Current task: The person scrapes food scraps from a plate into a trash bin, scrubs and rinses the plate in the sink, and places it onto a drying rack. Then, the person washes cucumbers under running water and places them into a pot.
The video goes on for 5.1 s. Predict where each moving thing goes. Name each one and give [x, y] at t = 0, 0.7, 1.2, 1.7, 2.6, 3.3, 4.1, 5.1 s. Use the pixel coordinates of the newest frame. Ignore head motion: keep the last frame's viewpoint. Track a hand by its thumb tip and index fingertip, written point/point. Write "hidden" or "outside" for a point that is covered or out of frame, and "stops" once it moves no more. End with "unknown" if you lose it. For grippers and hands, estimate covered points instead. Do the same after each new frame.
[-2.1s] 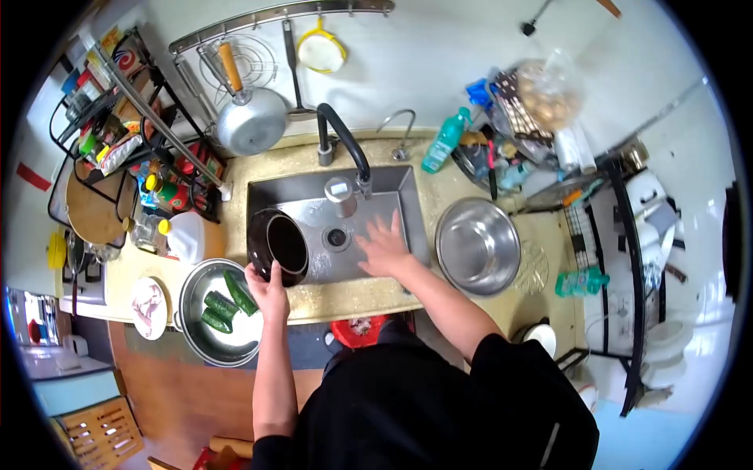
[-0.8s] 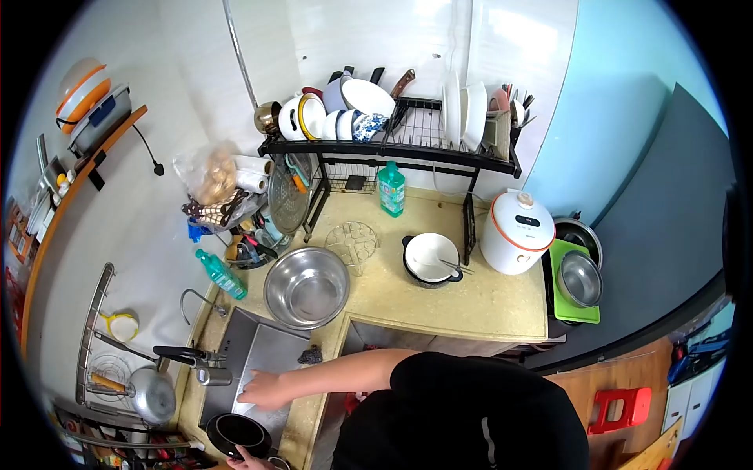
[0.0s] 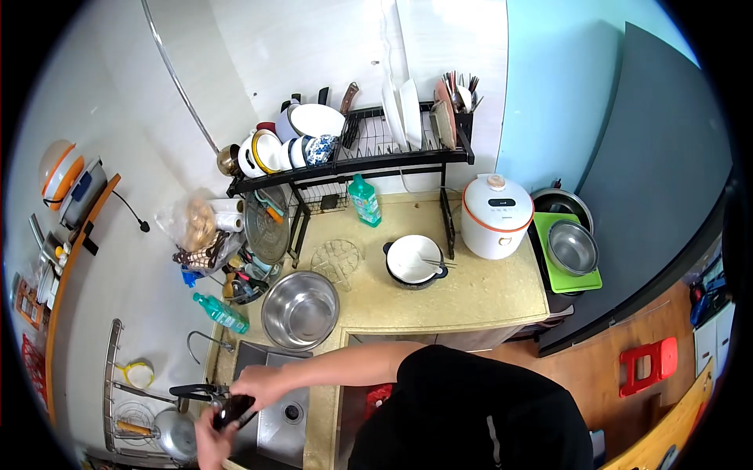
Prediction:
dark glazed plate: [233, 411] [465, 113] [435, 77] hidden hidden hidden hidden hidden
left hand: [238, 426]/[225, 411] [241, 444]/[223, 424] outside/[210, 454] outside outside outside [287, 461]/[276, 461] [248, 402]/[249, 391]
right hand: [256, 411]/[247, 398] [486, 108]/[497, 103] [429, 57]/[446, 61] [424, 69]/[437, 75] [291, 180]/[287, 170] [313, 460]/[308, 458] [282, 409]/[275, 408] [256, 404]/[258, 404]

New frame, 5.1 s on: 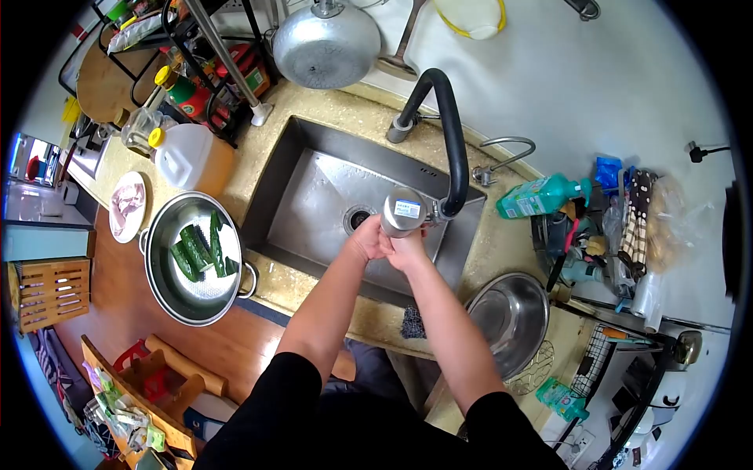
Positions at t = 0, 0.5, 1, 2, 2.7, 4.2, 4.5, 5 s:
long tapered cucumber piece: [218, 244] [218, 244] [218, 244] [196, 253] [406, 210] [382, 201] [380, 218] [384, 203]
left hand: [394, 208]/[412, 215] [396, 206]/[409, 208] [390, 266]/[389, 251] [176, 256]/[171, 233] [381, 210]/[386, 223] [394, 195]/[395, 200] [368, 178]/[388, 188] [401, 199]/[395, 179]
right hand: [388, 216]/[387, 221] [380, 219]/[384, 211] [376, 239]/[383, 233] [189, 253]/[192, 245] [391, 203]/[398, 202] [387, 225]/[390, 221] [391, 231]/[385, 239] [384, 238]/[397, 230]

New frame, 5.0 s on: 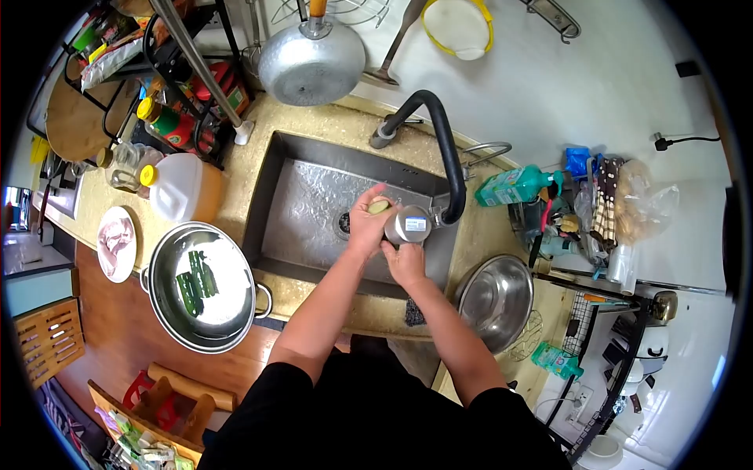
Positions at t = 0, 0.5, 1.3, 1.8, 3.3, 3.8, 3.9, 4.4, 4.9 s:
long tapered cucumber piece: [380, 210] [379, 215] [367, 212] [382, 230] [157, 325] [239, 300] [291, 289] [353, 248] [352, 247]
thick cucumber piece cut at both ends: [202, 274] [202, 274] [202, 274] [202, 274] [194, 270] [337, 256] [370, 237] [379, 228] [375, 224]
left hand: [397, 207]/[388, 187] [395, 219]/[374, 190] [381, 203]/[375, 203] [378, 202]/[378, 205] [173, 337]/[164, 331] [256, 322]/[246, 301] [304, 310]/[293, 291] [373, 249]/[364, 237] [367, 242]/[361, 237]
right hand: [383, 242]/[393, 233] [382, 234]/[384, 221] [380, 229]/[386, 231] [383, 244]/[387, 234] [190, 281]/[197, 247] [328, 251]/[323, 237] [356, 228]/[356, 227] [370, 220]/[373, 219] [366, 206]/[365, 209]

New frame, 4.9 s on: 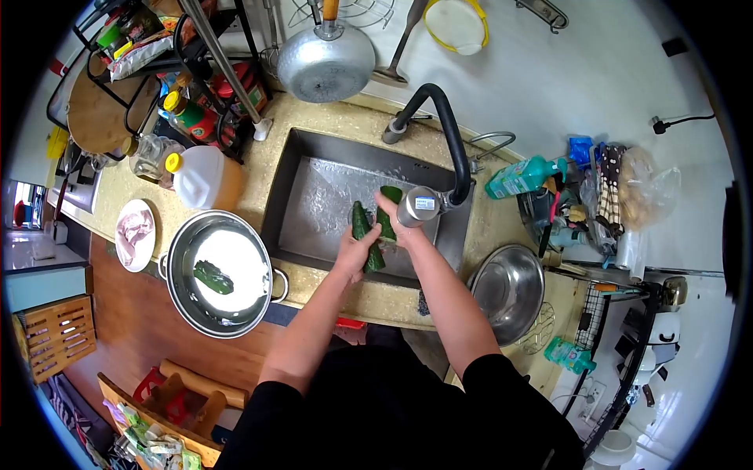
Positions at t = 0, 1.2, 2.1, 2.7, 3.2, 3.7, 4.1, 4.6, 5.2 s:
long tapered cucumber piece: [366, 234] [375, 240] [382, 234] [385, 236] [345, 204] [181, 255] [165, 302] [295, 263] [333, 259]
thick cucumber piece cut at both ends: [388, 213] [389, 214] [384, 213] [377, 208] [359, 202] [181, 241] [161, 288] [300, 246] [342, 241]
short cucumber end piece: [213, 277] [213, 277] [213, 277] [213, 277] [213, 277] [213, 277] [205, 259] [402, 195] [393, 197]
left hand: [380, 228]/[375, 224] [376, 209]/[375, 207] [381, 199]/[380, 204] [386, 200]/[386, 207] [366, 209]/[344, 196] [186, 226]/[173, 228] [155, 274]/[148, 268] [302, 231]/[292, 219] [348, 228]/[337, 227]
right hand: [379, 194]/[378, 199] [391, 196]/[393, 194] [389, 211]/[394, 209] [385, 212]/[394, 207] [409, 234]/[410, 228] [226, 268]/[227, 252] [204, 267]/[206, 246] [408, 198]/[396, 202] [383, 205]/[390, 207]

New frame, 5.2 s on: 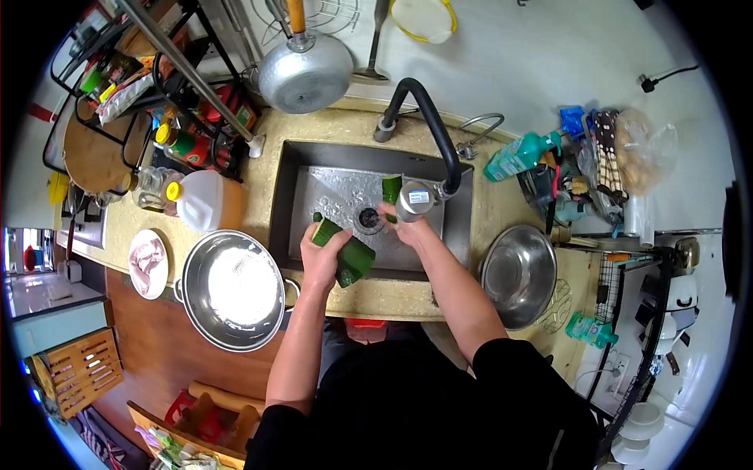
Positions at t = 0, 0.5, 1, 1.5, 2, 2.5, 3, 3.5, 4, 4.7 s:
long tapered cucumber piece: [338, 262] [343, 252] [355, 261] [350, 262] [351, 261] [353, 262] [360, 253] [376, 255] [368, 273] [354, 289]
thick cucumber piece cut at both ends: [344, 244] [350, 237] [361, 245] [358, 246] [361, 244] [361, 241] [367, 243] [367, 244] [356, 258] [335, 280]
short cucumber end piece: [392, 194] [386, 201] [391, 211] [398, 215] [397, 216] [394, 214] [390, 217] [389, 232] [381, 248] [371, 259]
left hand: [348, 231]/[337, 231] [354, 223]/[346, 220] [366, 234]/[360, 226] [365, 234]/[356, 231] [364, 230]/[356, 227] [365, 227]/[360, 226] [363, 225]/[375, 222] [363, 227]/[372, 227] [352, 236]/[369, 238] [331, 260]/[371, 244]
right hand: [382, 204]/[389, 205] [383, 198]/[382, 198] [386, 207]/[387, 205] [384, 195]/[390, 201] [381, 211]/[385, 209] [387, 193]/[385, 206] [378, 213]/[379, 213] [394, 208]/[384, 215] [394, 219]/[387, 225] [400, 239]/[395, 249]

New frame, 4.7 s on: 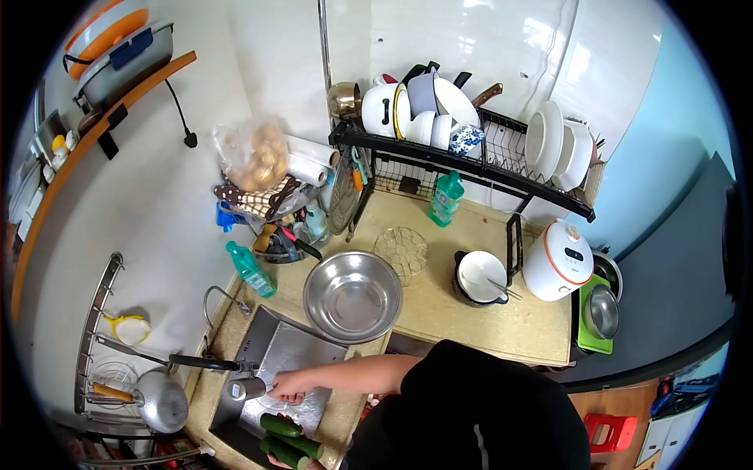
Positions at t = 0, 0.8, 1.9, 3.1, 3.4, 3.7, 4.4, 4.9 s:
two-handled steel pot: outside outside outside [246, 427] [246, 416] [265, 395] stops
long tapered cucumber piece: [299, 444] [286, 462] outside outside stops
thick cucumber piece cut at both ends: [286, 454] outside outside outside stops
short cucumber end piece: [281, 425] [264, 450] outside outside stops
left hand: [266, 452]/[272, 421] outside/[256, 444] outside outside outside outside stops
right hand: [276, 399]/[286, 403] [318, 403]/[312, 396] [301, 468]/[301, 466] [292, 423]/[290, 431] [291, 419]/[287, 428] [306, 379]/[309, 379] [298, 373]/[301, 372] [304, 375]/[305, 371]

